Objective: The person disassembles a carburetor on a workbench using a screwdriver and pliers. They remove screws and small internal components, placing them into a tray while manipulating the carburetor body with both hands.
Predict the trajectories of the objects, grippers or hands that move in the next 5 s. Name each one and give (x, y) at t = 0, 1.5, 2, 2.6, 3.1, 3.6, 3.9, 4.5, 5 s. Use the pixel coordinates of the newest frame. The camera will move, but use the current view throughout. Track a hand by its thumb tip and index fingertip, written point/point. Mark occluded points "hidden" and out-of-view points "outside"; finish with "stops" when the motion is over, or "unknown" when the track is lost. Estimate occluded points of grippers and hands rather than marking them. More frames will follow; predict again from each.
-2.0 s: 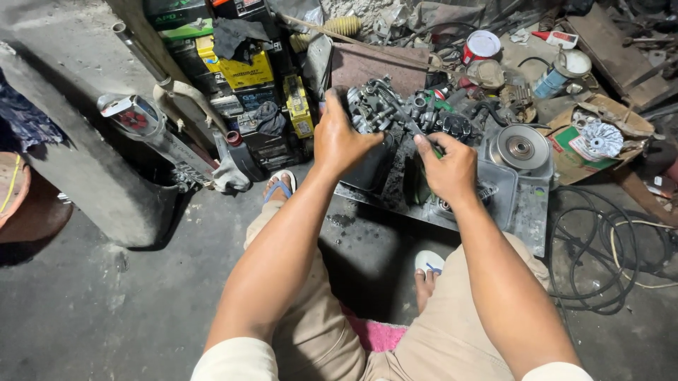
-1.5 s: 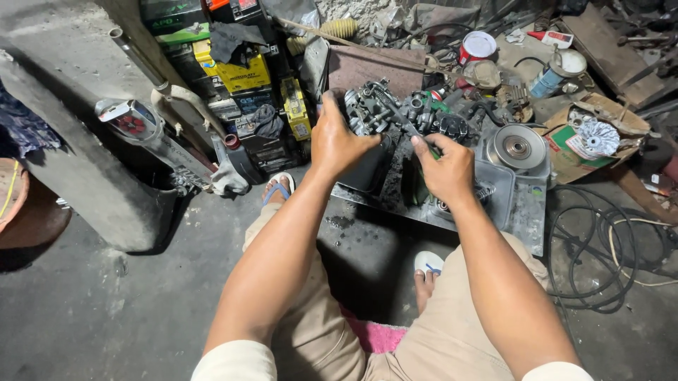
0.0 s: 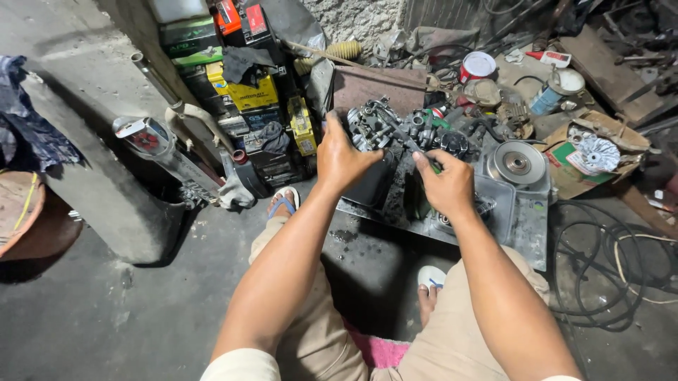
silver metal carburetor: (370, 125) (373, 123) (376, 132) (378, 139) (370, 126) (357, 108) (355, 104) (349, 100) (362, 109)
small green-handled cleaning brush: (410, 144) (420, 146) (421, 150) (427, 159) (420, 146) (432, 130) (401, 174) (426, 134) (415, 125)
left hand: (380, 155)/(335, 114) (380, 154)/(346, 110) (388, 163)/(340, 119) (394, 169)/(350, 122) (383, 155)/(348, 105) (381, 132)/(336, 93) (381, 125)/(335, 93) (368, 112)/(330, 104) (387, 118)/(343, 110)
right hand: (419, 157)/(423, 161) (428, 155)/(433, 160) (429, 158)/(432, 160) (439, 172)/(440, 169) (429, 160)/(431, 154) (440, 138)/(444, 136) (403, 185)/(407, 177) (437, 149)/(436, 141) (424, 137)/(424, 134)

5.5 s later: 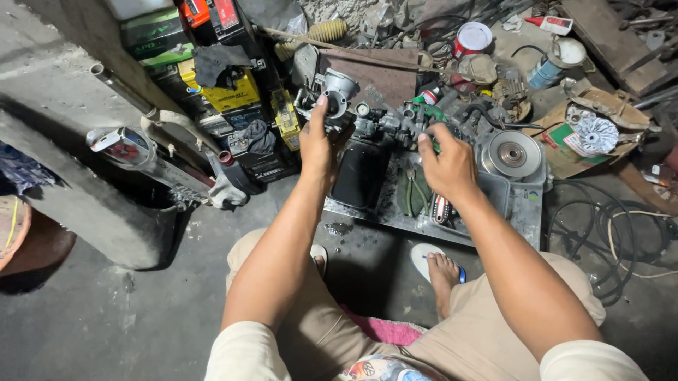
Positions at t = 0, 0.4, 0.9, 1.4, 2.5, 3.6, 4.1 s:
silver metal carburetor: (332, 97) (345, 111) (332, 116) (316, 114) (323, 109) (344, 123) (344, 121)
small green-handled cleaning brush: (417, 129) (398, 128) (402, 129) (409, 134) (409, 124) (382, 151) (388, 148)
left hand: (322, 96)/(332, 109) (345, 108)/(343, 116) (304, 101)/(340, 111) (283, 106)/(330, 116) (304, 108)/(327, 116) (374, 140)/(322, 102) (375, 139)/(321, 101)
right hand: (425, 139)/(424, 138) (407, 139)/(408, 135) (419, 138)/(415, 142) (420, 143)/(419, 142) (425, 139)/(424, 140) (392, 162)/(408, 167) (399, 156)/(411, 159)

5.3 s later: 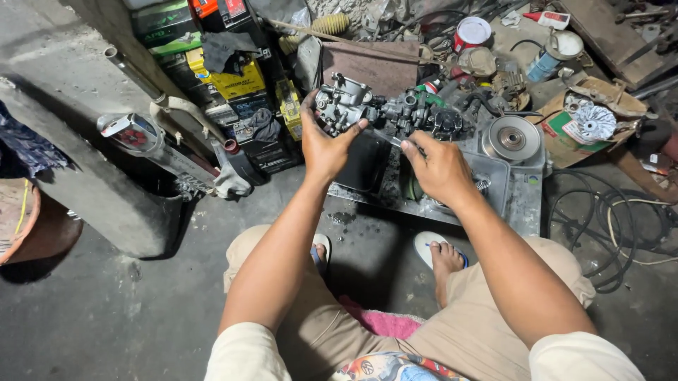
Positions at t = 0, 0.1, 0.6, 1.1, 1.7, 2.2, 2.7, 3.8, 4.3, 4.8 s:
silver metal carburetor: (342, 105) (342, 107) (343, 107) (342, 106) (339, 103) (348, 111) (345, 112) (343, 108) (354, 109) (355, 113)
left hand: (369, 122)/(317, 90) (369, 119)/(316, 89) (370, 119)/(319, 90) (367, 119)/(317, 91) (356, 106)/(317, 102) (371, 120)/(326, 100) (362, 120)/(322, 107) (360, 115)/(318, 103) (377, 126)/(333, 97) (380, 135)/(334, 97)
right hand: (410, 147)/(408, 149) (407, 148)/(410, 155) (408, 155)/(414, 152) (410, 152)/(411, 160) (407, 146)/(412, 148) (410, 145)/(422, 141) (400, 156)/(409, 146) (397, 158)/(405, 147) (401, 148)/(411, 145) (396, 148)/(402, 159)

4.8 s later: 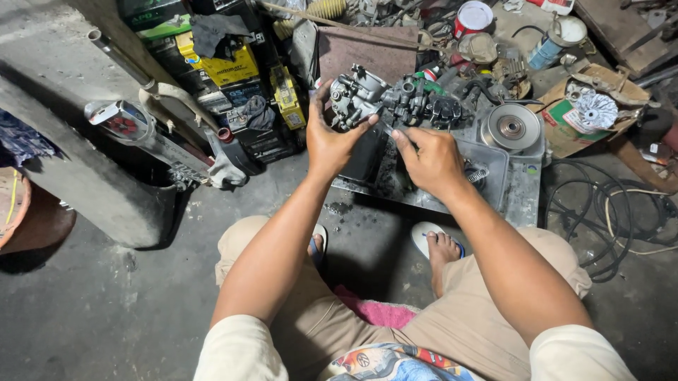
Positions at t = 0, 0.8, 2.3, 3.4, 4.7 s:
silver metal carburetor: (355, 97) (351, 96) (350, 96) (356, 101) (365, 117)
small green-handled cleaning brush: (391, 130) (420, 113) (409, 119) (433, 88) (435, 100)
left hand: (380, 121)/(333, 81) (373, 111)/(327, 83) (368, 117)/(323, 85) (364, 129)/(325, 79) (374, 140)/(350, 89)
right hand: (397, 134)/(403, 146) (434, 129)/(435, 122) (420, 131)/(421, 119) (447, 105)/(451, 93) (451, 110)/(455, 102)

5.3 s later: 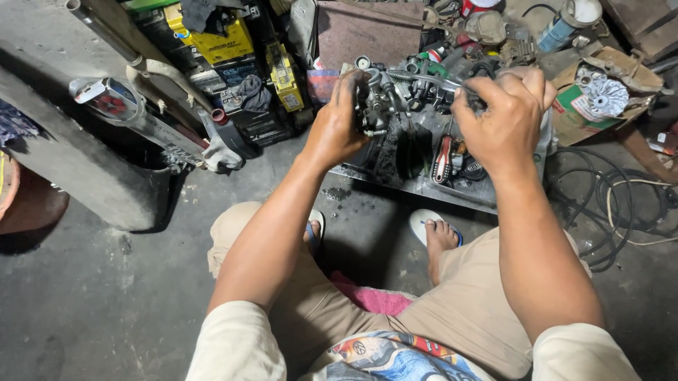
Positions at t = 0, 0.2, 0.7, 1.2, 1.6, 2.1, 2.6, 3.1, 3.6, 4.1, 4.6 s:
silver metal carburetor: (372, 102) (374, 102) (376, 101) (368, 90) (363, 85) (385, 96) (388, 110) (382, 109) (363, 96) (373, 90) (372, 99)
small green-handled cleaning brush: (443, 84) (443, 79) (449, 73) (450, 67) (435, 85) (447, 67) (451, 77) (439, 86) (434, 98) (446, 78) (430, 90)
left hand: (366, 130)/(357, 73) (370, 130)/(359, 73) (367, 134)/(356, 72) (382, 120)/(342, 72) (375, 111)/(336, 74) (386, 131)/(362, 76) (370, 136)/(368, 88) (370, 120)/(370, 102) (351, 111)/(351, 90) (370, 118)/(342, 76) (384, 123)/(350, 80)
right hand: (459, 93)/(466, 85) (457, 89)/(463, 80) (462, 85)/(470, 76) (471, 85)/(477, 75) (451, 95)/(458, 86) (463, 84)/(472, 74) (465, 89)/(466, 90) (447, 89)/(441, 112) (442, 92)/(450, 113) (462, 81)/(465, 102) (439, 91)/(460, 93)

